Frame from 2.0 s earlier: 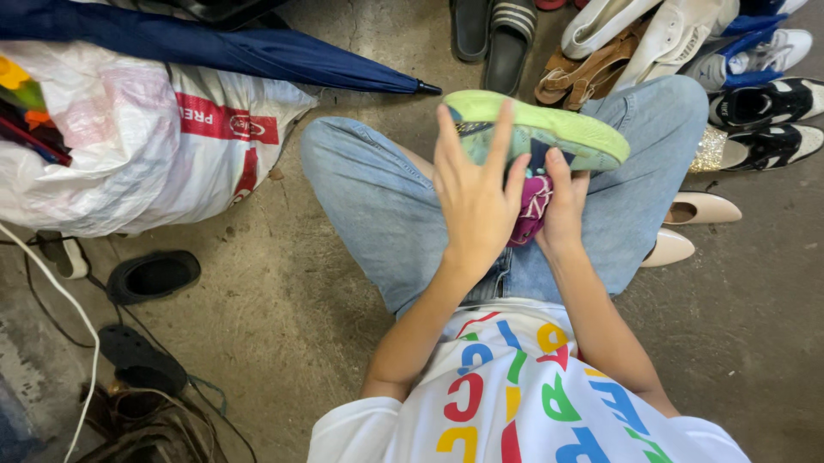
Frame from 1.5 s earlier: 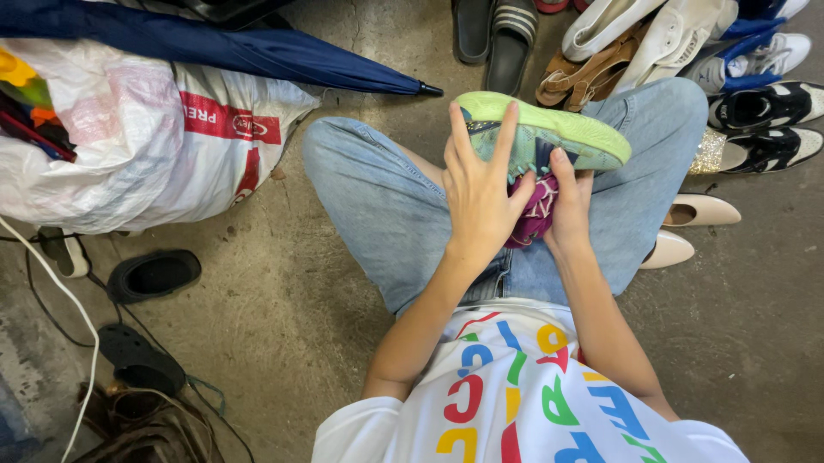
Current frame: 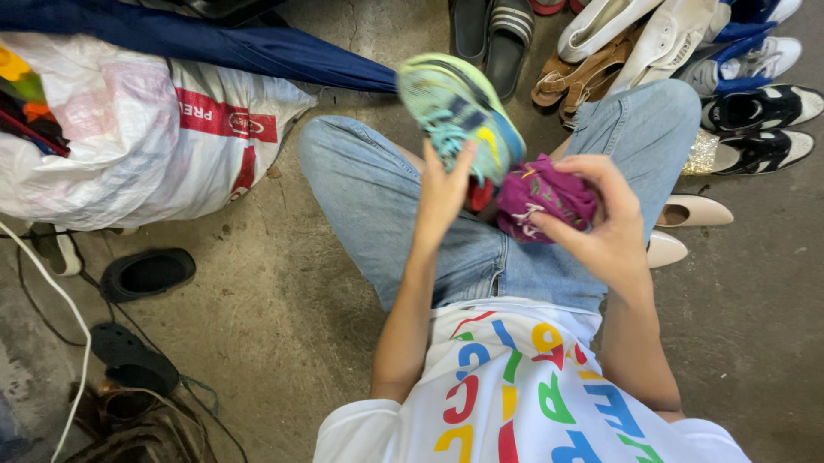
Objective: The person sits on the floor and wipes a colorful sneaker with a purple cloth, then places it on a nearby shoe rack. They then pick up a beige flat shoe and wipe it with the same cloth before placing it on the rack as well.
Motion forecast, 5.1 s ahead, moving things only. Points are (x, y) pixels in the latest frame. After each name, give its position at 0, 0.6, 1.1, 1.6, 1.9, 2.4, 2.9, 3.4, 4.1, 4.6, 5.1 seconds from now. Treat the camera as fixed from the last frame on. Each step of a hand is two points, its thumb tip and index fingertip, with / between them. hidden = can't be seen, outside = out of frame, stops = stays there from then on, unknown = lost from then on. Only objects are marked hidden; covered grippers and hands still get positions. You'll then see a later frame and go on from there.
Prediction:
colorful mint-green sneaker: (461, 122) (467, 121) (484, 149) (486, 173) (488, 185) (477, 163) (472, 154) (455, 156) (431, 172) (429, 163) (474, 169)
purple cloth: (543, 201) (467, 172) (405, 149) stops
left hand: (470, 141)/(451, 127) (466, 136)/(469, 137) (479, 182)/(450, 128) (485, 211)/(468, 146) (483, 213)/(474, 143) (465, 194)/(462, 133) (475, 193)/(471, 122) (468, 191)/(456, 123) (427, 192)/(432, 165) (412, 182)/(436, 153) (487, 225)/(467, 170)
right hand: (531, 218)/(559, 166) (476, 197)/(486, 166) (526, 172)/(524, 127) (511, 194)/(521, 129) (519, 207)/(514, 154) (504, 191)/(486, 142) (498, 180)/(490, 149) (484, 191)/(475, 162) (478, 207)/(484, 173) (507, 217)/(472, 202) (483, 210)/(487, 177)

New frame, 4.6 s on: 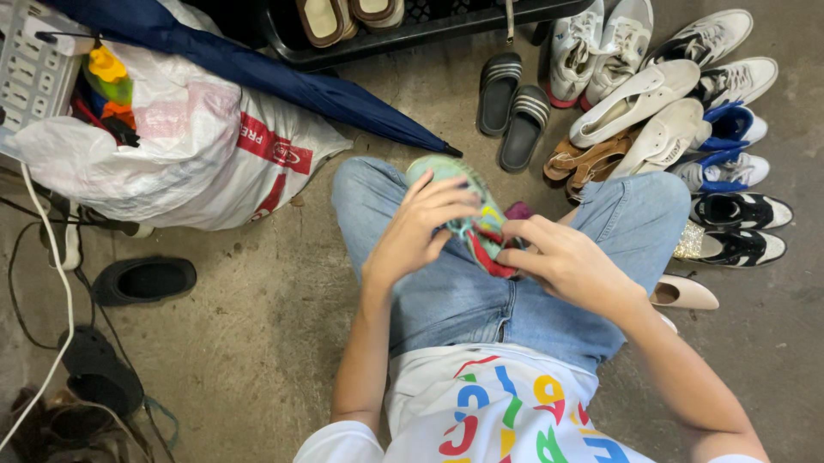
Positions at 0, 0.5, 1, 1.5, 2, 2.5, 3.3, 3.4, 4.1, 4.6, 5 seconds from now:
colorful mint-green sneaker: (469, 216) (512, 224) (499, 222) (496, 201) (497, 208) (493, 193) outside outside outside outside outside
left hand: (449, 230)/(478, 208) (519, 273)/(509, 224) (514, 276)/(500, 238) (515, 274)/(507, 253) (514, 285)/(507, 267) (519, 304)/(518, 274) outside outside outside outside outside
right hand: (529, 273)/(503, 254) (514, 261)/(520, 233) (510, 265)/(515, 242) (509, 276)/(510, 240) (510, 285)/(520, 260) (530, 287)/(527, 260) outside outside outside outside outside

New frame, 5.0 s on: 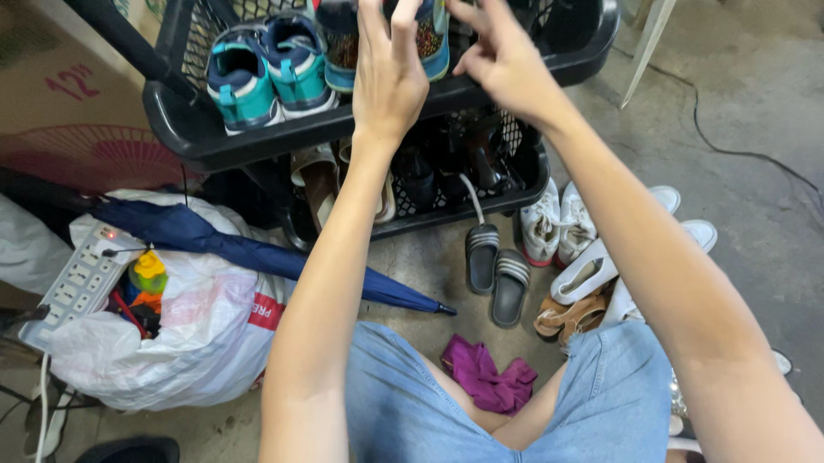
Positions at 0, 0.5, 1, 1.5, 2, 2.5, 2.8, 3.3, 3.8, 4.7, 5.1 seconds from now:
beige flat shoe: (686, 449) (686, 449) (686, 449) (686, 449) (686, 449) (686, 449) (686, 449) (750, 437) (777, 441) (699, 275) (600, 265)
left hand: (406, 34)/outside (441, 35)/outside (429, 71)/(399, 47) (566, 328)/(569, 306) (595, 350)/(603, 318) (632, 397)/(647, 367) (653, 453)/(660, 436) (609, 417)/(603, 416) (627, 427)/(618, 428) (603, 355)/(576, 315) (572, 348)/(520, 302)
right hand: (469, 58)/outside (460, 70)/outside (484, 273)/(503, 224) (576, 367)/(591, 341) (580, 395)/(604, 362) (616, 434)/(660, 407) outside (594, 432)/(597, 420) (635, 444)/(653, 449) (591, 377)/(611, 390) (529, 391)/(558, 383)

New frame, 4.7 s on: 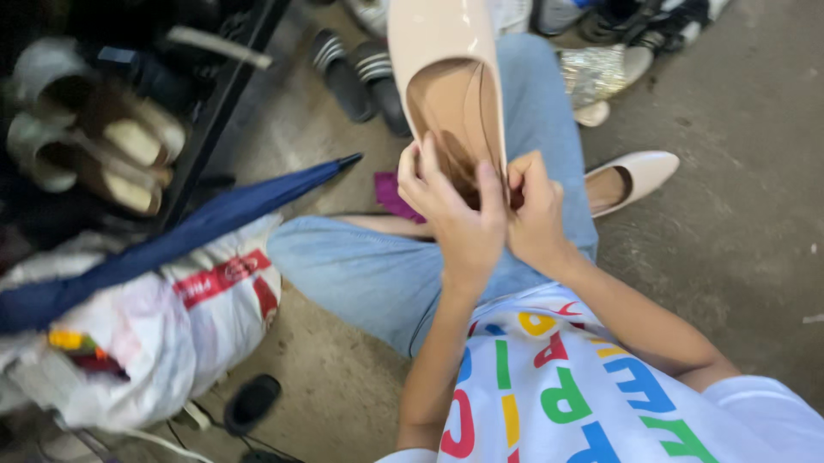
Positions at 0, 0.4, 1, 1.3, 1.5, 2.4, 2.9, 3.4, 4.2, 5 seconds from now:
purple cloth: (394, 195) (394, 195) (394, 195) (394, 195) (394, 195) (394, 195) (394, 195) (394, 195) (443, 189) (416, 177)
beige flat shoe: (451, 84) (360, 149) (379, 157) (416, 215) (410, 214) (413, 218) (417, 228) (344, 228) (336, 231) (343, 229)
left hand: (483, 167)/(429, 143) (440, 191)/(348, 185) (416, 217)/(340, 180) (426, 249)/(398, 185) (415, 253)/(369, 190) (411, 258)/(361, 207) (419, 268)/(375, 227) (358, 270)/(305, 254) (348, 268)/(293, 256) (359, 270)/(305, 259)
right hand: (495, 181)/(518, 184) (441, 238)/(461, 215) (436, 242)/(434, 223) (437, 197)/(389, 176) (431, 207)/(388, 169) (440, 221)/(401, 179) (425, 248)/(379, 217) (426, 138)/(420, 105) (416, 192)/(404, 175) (404, 180)/(401, 139)

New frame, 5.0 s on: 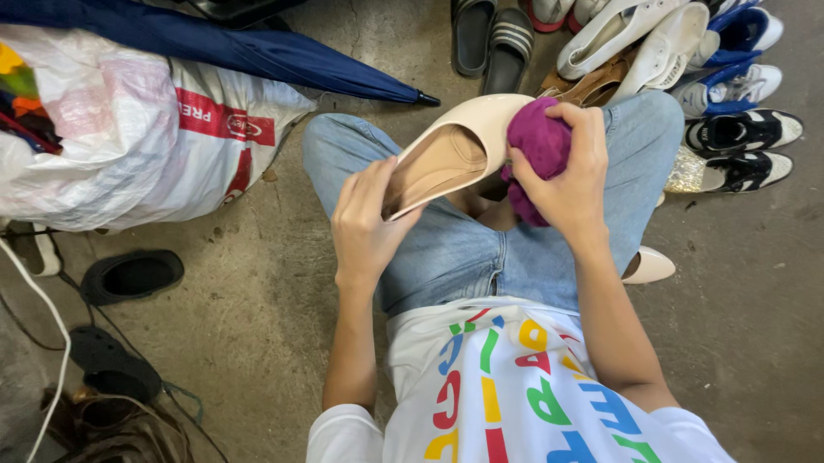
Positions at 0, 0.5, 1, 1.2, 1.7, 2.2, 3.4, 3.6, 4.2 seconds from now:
purple cloth: (539, 154) (537, 198) (585, 179) (589, 155) (557, 159) (547, 174) (525, 174) (516, 191) (516, 175)
beige flat shoe: (458, 154) (468, 164) (466, 168) (473, 173) (484, 175) (489, 179) (526, 157) (533, 149) (488, 168)
left hand: (418, 204)/(391, 160) (428, 226)/(413, 185) (417, 232)/(414, 173) (423, 237)/(421, 176) (437, 237)/(442, 183) (446, 236)/(446, 182) (484, 188)/(489, 135) (484, 179)/(489, 127) (454, 214)/(443, 159)
right hand: (516, 153)/(551, 115) (547, 159)/(549, 121) (604, 151)/(630, 138) (593, 143)/(616, 138) (501, 161)/(509, 143) (535, 158)/(558, 135) (523, 151)/(531, 138) (500, 169)/(508, 155) (520, 151)/(531, 139)

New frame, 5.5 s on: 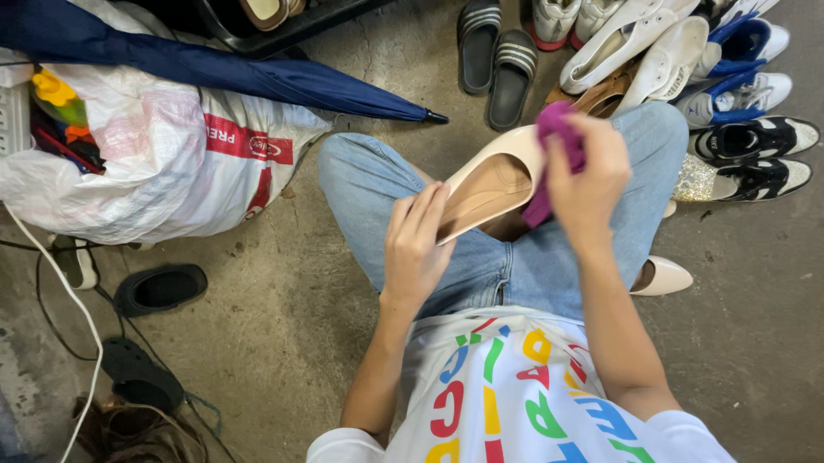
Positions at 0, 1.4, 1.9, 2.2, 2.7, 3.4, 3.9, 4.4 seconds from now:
purple cloth: (556, 157) (553, 171) (544, 185) (524, 198) (517, 201) (543, 186) (512, 212) (506, 196)
beige flat shoe: (492, 183) (492, 178) (500, 198) (487, 204) (484, 179) (502, 182) (517, 189) (506, 180)
left hand: (448, 234)/(444, 185) (450, 228)/(440, 184) (458, 234)/(463, 192) (450, 232)/(457, 190) (440, 229)/(428, 186) (457, 238)/(447, 188) (478, 241)/(472, 187) (471, 232)/(463, 182)
right hand: (553, 140)/(567, 126) (544, 129)/(547, 116) (524, 142)/(529, 136) (508, 159)/(514, 151) (520, 175)/(524, 164) (522, 171)/(524, 161) (498, 212)/(506, 182) (495, 192)/(503, 177)

